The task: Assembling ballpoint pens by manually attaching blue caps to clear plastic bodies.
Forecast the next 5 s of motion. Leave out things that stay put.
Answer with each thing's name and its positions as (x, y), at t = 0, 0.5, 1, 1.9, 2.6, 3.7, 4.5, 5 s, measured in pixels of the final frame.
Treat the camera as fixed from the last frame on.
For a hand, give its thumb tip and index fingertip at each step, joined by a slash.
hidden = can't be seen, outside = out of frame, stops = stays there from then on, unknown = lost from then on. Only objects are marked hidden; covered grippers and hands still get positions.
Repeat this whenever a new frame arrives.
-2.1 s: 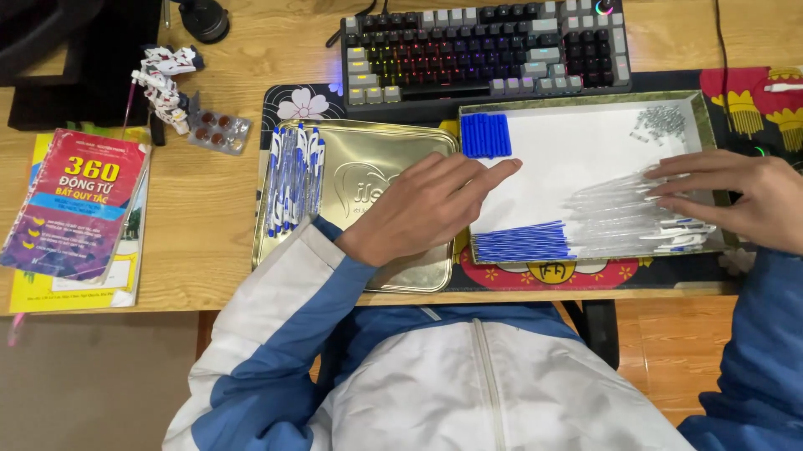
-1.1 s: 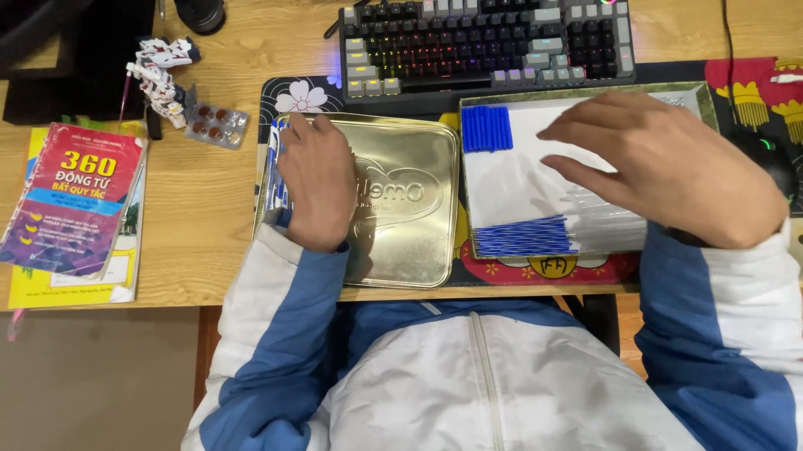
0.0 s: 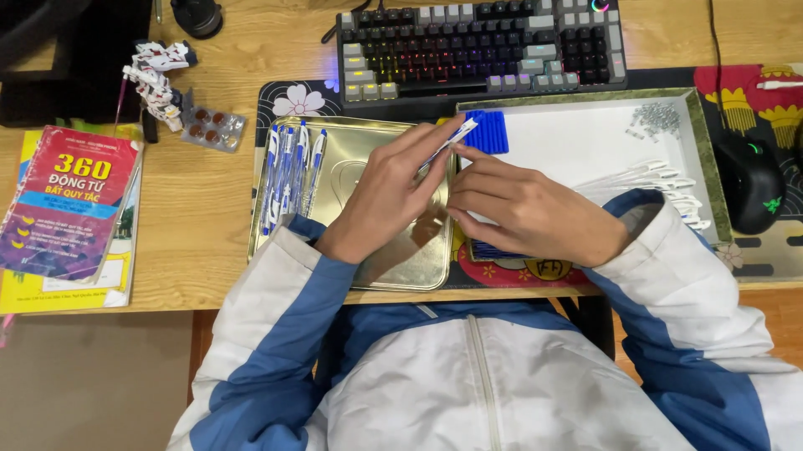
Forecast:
clear pen body with white clip: (444, 145) (466, 134) (463, 135) (476, 155) (467, 146) stops
blue pen cap: hidden hidden hidden (521, 137) (506, 126) (526, 124) (495, 140) (496, 141)
left hand: (449, 155)/(466, 113) (444, 162)/(471, 119) (438, 163)/(468, 120) (446, 163)/(482, 134) (444, 162)/(469, 129) stops
right hand: (449, 214)/(461, 210) (449, 213)/(455, 212) (447, 218)/(453, 221) (530, 112)/(542, 156) (497, 118)/(524, 130) (530, 132)/(521, 125) (501, 153)/(492, 132) (498, 154)/(490, 131)

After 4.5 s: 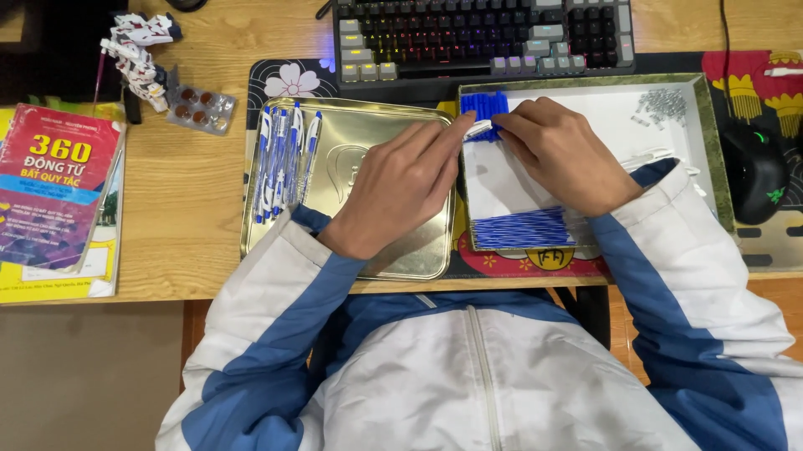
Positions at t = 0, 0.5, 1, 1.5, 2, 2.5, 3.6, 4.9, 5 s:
clear pen body with white clip: (468, 134) (468, 135) (469, 134) (469, 135) (471, 135) (470, 135) (449, 139) stops
left hand: (449, 153)/(471, 114) (453, 152)/(471, 117) (452, 150)/(470, 115) (453, 149)/(470, 117) (454, 149)/(472, 117) (452, 151)/(469, 117) (440, 154)/(465, 135) (422, 146)/(476, 125) (420, 148)/(480, 121)
right hand: (504, 138)/(495, 115) (501, 139)/(493, 114) (498, 139)/(492, 120) (518, 118)/(516, 117) (515, 128)/(518, 121) (507, 141)/(509, 120) (486, 156)/(475, 135) (542, 172)/(533, 168) (530, 195)/(517, 181)

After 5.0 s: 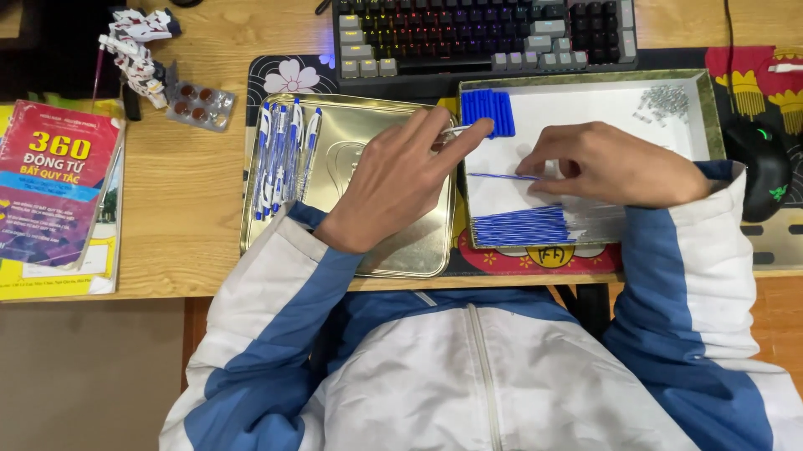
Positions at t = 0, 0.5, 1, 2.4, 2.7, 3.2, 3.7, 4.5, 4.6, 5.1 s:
clear pen body with white clip: (450, 132) (455, 134) (471, 143) (468, 154) (469, 153) (503, 179) (625, 187) (636, 187) (636, 187) hidden
clear pen body with white clip: (309, 153) (309, 153) (309, 153) (309, 153) (309, 153) (309, 153) (309, 153) (309, 153) (309, 153) (339, 140)
thin blue ink refill: (504, 177) (509, 217) hidden hidden hidden hidden hidden hidden hidden hidden
left hand: (421, 146)/(481, 120) (425, 147)/(484, 122) (442, 165)/(503, 134) (451, 157)/(476, 152) (446, 156)/(480, 146) (481, 180)/(491, 181) (487, 187)/(496, 169) (471, 179)/(473, 171) (460, 160)/(460, 152) (317, 137)/(330, 130)
right hand: (531, 194)/(518, 180) (516, 216)/(506, 218) (505, 169)/(505, 157) (681, 96)/(676, 96) (705, 85)/(711, 107) (513, 195)/(515, 179) (681, 192)/(674, 175) (702, 195)/(695, 178) (694, 192)/(685, 175) (521, 150)/(520, 130)

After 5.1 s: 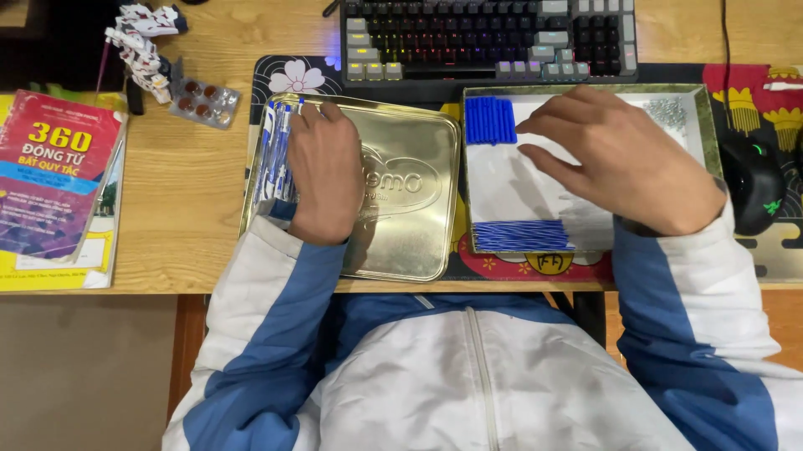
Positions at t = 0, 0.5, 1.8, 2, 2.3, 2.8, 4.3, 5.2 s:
clear pen body with white clip: (342, 139) (370, 128) hidden hidden (517, 116) (512, 139) (473, 133) (473, 144)
blue pen cap: hidden hidden hidden hidden (529, 110) (546, 131) (517, 120) (515, 120)
left hand: (318, 136)/(331, 129) (366, 142)/(366, 137) (448, 156)/(491, 96) (453, 137)/(501, 85) (468, 150)/(512, 115) (489, 147)/(511, 125) (465, 139)/(475, 119) (474, 149)/(471, 128)
right hand: (522, 155)/(521, 136) (469, 184)/(476, 172) (453, 187)/(457, 183) (485, 167)/(495, 187) (534, 102)/(536, 151) (543, 83)/(567, 143) (516, 111)/(537, 120) (574, 84)/(582, 58)

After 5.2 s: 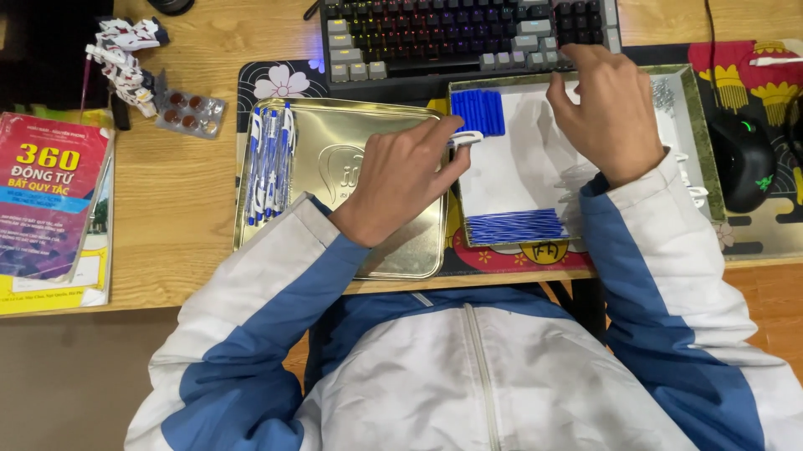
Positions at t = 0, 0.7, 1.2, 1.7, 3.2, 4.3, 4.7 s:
thin blue ink refill: hidden hidden hidden hidden (522, 151) (492, 192) (502, 217)
left hand: (461, 145)/(457, 124) (479, 145)/(468, 136) (434, 145)/(480, 121) (447, 147)/(483, 127) (428, 140)/(472, 124) (443, 158)/(478, 134) (435, 148)/(474, 129)
right hand: (558, 74)/(564, 47) (548, 80)/(559, 67) (552, 75)/(559, 55) (548, 70)/(551, 51) (575, 152)/(563, 147) (512, 199)/(508, 193) (518, 211)/(514, 217)

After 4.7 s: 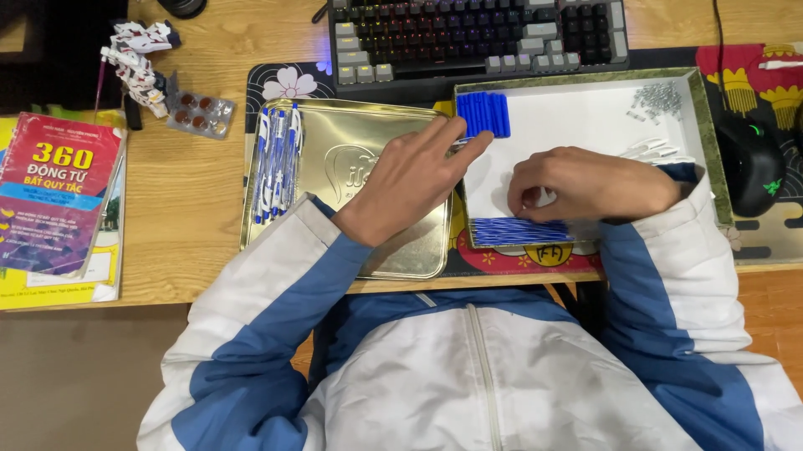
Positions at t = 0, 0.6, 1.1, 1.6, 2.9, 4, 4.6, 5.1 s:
clear pen body with white clip: (460, 142) (475, 150) (477, 157) (467, 159) hidden (485, 184) (636, 188) (636, 189)
thin blue ink refill: (508, 219) (515, 201) (515, 201) (515, 201) hidden hidden hidden hidden
left hand: (442, 150)/(481, 132) (464, 160)/(487, 151) (478, 156)/(486, 163) (455, 160)/(484, 152) (456, 162)/(504, 133) (466, 177)/(538, 180) (480, 161)/(533, 140) (478, 166)/(527, 143)
right hand: (524, 214)/(520, 219) (496, 175)/(497, 153) (503, 171)/(501, 163) (667, 84)/(678, 82) (504, 204)/(501, 197) (520, 185)/(535, 179) (707, 186)/(693, 172) (702, 187)/(687, 176)

